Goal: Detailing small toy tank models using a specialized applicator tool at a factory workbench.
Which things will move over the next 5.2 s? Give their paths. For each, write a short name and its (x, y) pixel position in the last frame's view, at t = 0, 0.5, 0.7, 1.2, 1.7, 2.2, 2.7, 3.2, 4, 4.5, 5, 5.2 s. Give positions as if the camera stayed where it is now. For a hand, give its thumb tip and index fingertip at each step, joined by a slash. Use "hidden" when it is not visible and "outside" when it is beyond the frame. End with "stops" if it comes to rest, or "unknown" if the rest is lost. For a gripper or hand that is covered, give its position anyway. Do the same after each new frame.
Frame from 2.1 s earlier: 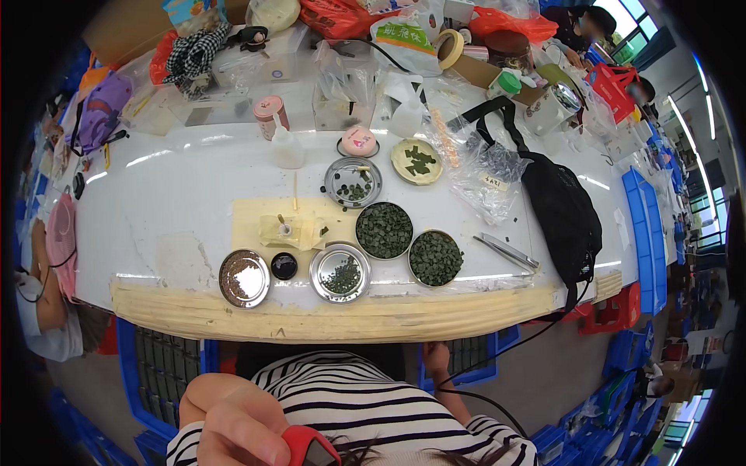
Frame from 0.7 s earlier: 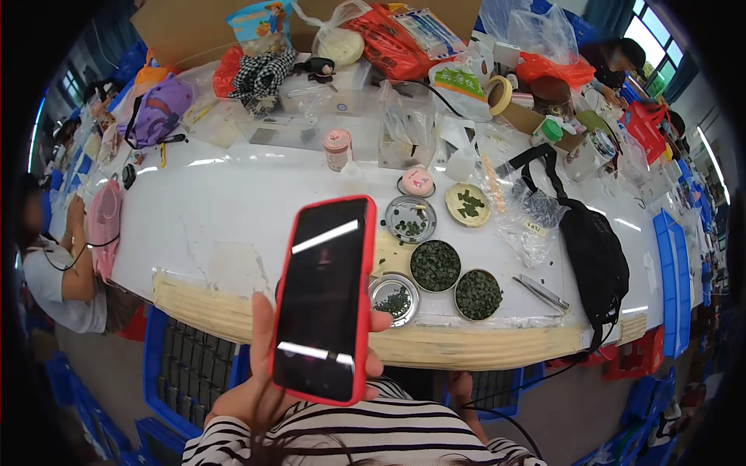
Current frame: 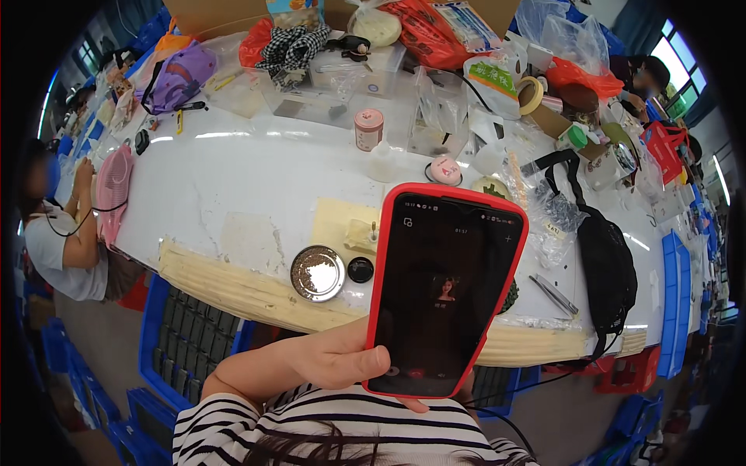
smartphone in red case: (443, 291) (443, 282) (438, 274) (451, 297) (438, 313) (284, 101) (432, 88) (437, 92) stops
blue tray of green tank parts: (495, 388) (494, 389) (492, 389) (490, 391) (489, 391) (489, 390) (487, 398) (488, 396) (485, 398) (476, 392) stops
left hand: (389, 353)/(439, 335) (413, 381)/(437, 334) (413, 374)/(439, 325) (417, 375)/(442, 328) (403, 396)/(436, 338) (242, 85)/(280, 92) (431, 68)/(421, 83) (437, 72)/(417, 79) (312, 86)/(328, 74) (362, 75)/(404, 78) (355, 76)/(409, 80) (358, 76)/(412, 80)
right hand: (447, 363)/(452, 357) (449, 367)/(454, 360) (450, 367)/(454, 361) (448, 368)/(452, 362) (449, 364)/(453, 357) (450, 364)/(453, 357) (452, 382)/(458, 379) (453, 376)/(457, 370) (449, 378)/(462, 370) (433, 394)/(433, 394) (437, 385)/(435, 384) (436, 386)/(435, 387)

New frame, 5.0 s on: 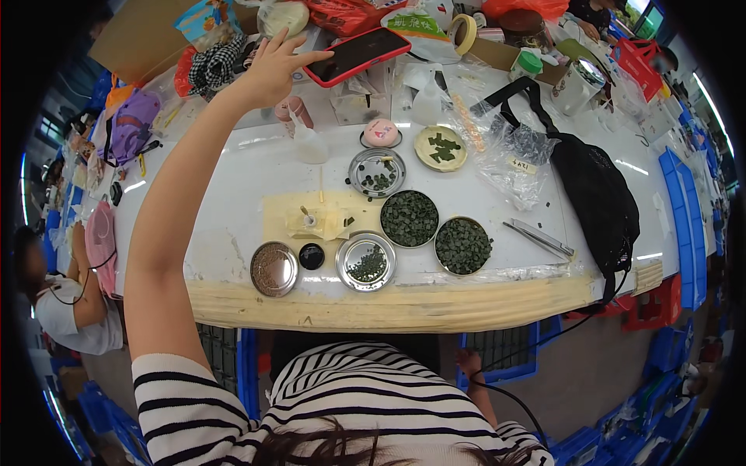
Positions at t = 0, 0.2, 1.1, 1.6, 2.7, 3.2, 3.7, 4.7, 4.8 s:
blue tray of green tank parts: (498, 352) (499, 353) (501, 349) (495, 330) (492, 359) (498, 356) (539, 391) (580, 449) (587, 450)
left hand: (272, 71)/(326, 55) (274, 70)/(329, 54) (297, 360)/(331, 349) (460, 324)/(462, 322) (473, 297)/(464, 291) (482, 322)/(479, 314) (546, 355)/(540, 348) (604, 426)/(592, 395) (602, 435)/(600, 411)
right hand: (458, 353)/(456, 352) (458, 354)/(456, 354) (475, 375)/(478, 373) (486, 372)/(480, 375) (468, 380)/(470, 379) (450, 411)/(451, 408) (459, 448)/(463, 442) outside outside

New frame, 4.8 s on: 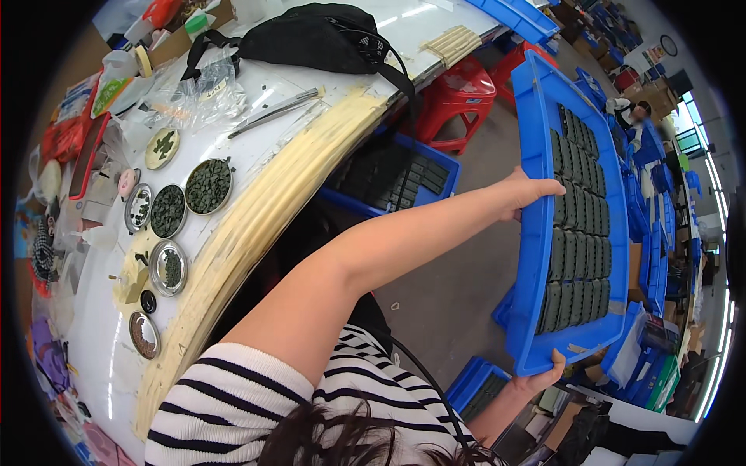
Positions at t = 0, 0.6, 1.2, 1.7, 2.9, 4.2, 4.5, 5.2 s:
blue tray of green tank parts: (571, 219) (451, 0) outside outside outside (220, 465) stops
left hand: (563, 191)/(540, 178) outside unknown
right hand: (557, 352)/(559, 336) (624, 235)/(607, 197) (110, 309)/(113, 322) outside (179, 384)/(161, 367) (177, 367)/(155, 350) (189, 370)/(165, 356) (179, 366)/(155, 354)

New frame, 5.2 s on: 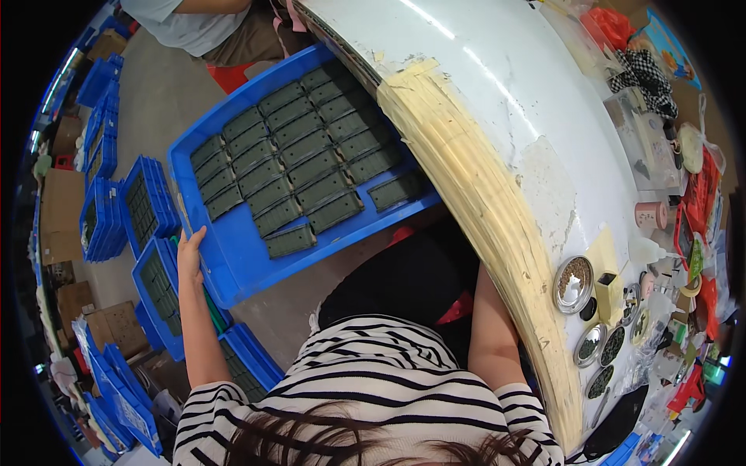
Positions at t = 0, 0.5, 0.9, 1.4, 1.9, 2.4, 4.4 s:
pair of green toy tank hulls: (209, 158) (205, 164) (199, 168) stops
left hand: (203, 227)/(201, 218) (201, 231)/(199, 223) (196, 231)/(195, 224) (195, 237)/(194, 229) (201, 192)/(172, 174) (568, 244)/(615, 244) (523, 384)/(542, 388)
right hand: (464, 191)/(493, 168) (458, 203)/(487, 179) (442, 209)/(469, 182) (443, 204)/(469, 177) (445, 276)/(458, 245) (503, 436)/(504, 426) unknown

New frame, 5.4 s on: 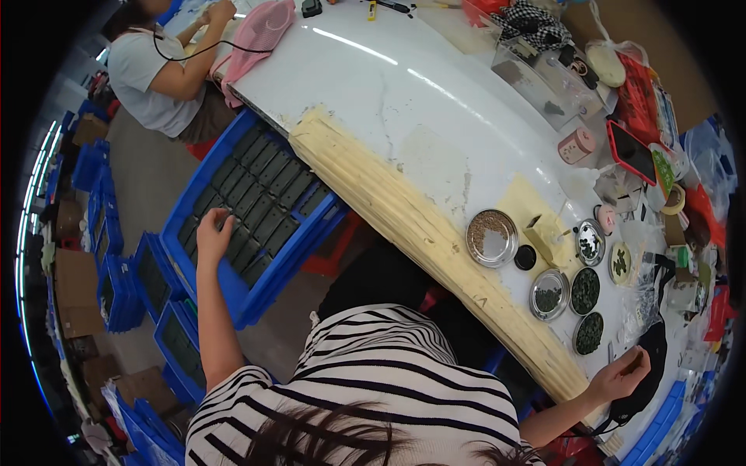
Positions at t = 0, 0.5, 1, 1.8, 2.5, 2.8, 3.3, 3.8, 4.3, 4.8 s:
pair of green toy tank hulls: (208, 249) (208, 249) (210, 252) (206, 252) (403, 119) (415, 144) (412, 131) stops
left hand: (230, 224)/(225, 212) (217, 272)/(206, 238) (221, 275)/(202, 240) (214, 271)/(191, 230) (369, 137)/(425, 88) (379, 131)/(443, 133) (220, 174)/(202, 142) (200, 251)/(191, 214) (200, 250)/(188, 217) (202, 250)/(187, 220)
right hand: (637, 351)/(641, 349) (657, 320)/(659, 319) (651, 326)/(652, 323) (650, 326)/(651, 323) (649, 342)/(651, 338) (648, 348)/(649, 343) (652, 342)/(652, 336) (663, 326)/(657, 334) (670, 314)/(662, 324) (666, 323)/(667, 322)

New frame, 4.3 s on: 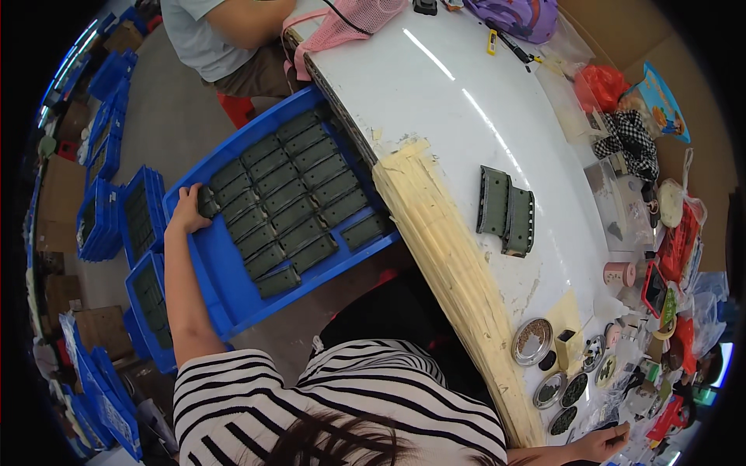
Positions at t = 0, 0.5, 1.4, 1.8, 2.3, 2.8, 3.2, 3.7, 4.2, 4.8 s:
pair of green toy tank hulls: (206, 202) (208, 205) (371, 141) (446, 170) (451, 179) stops
black and white checkered cloth: (629, 142) (629, 142) (629, 142) (629, 142) (629, 142) (623, 112) (615, 75) (637, 142) stops
shallow clear plastic box: (569, 110) (569, 110) (569, 110) (569, 110) (569, 110) (569, 110) (569, 110) (569, 110) (583, 124) (607, 136)
left hand: (205, 225)/(200, 182) (208, 226)/(199, 187) (379, 168)/(356, 102) (471, 172)/(437, 124) (646, 179)/(649, 109) (624, 63)/(622, 59) (626, 25)/(625, 17) (605, 153)/(623, 125) (576, 157)/(576, 146) (545, 224)/(577, 178)
right hand: (629, 426)/(621, 429) (623, 428)/(624, 427) (613, 436)/(615, 431) (608, 442)/(609, 437) (607, 439)/(606, 433) (604, 441)/(602, 436) (606, 437)/(604, 433) stops

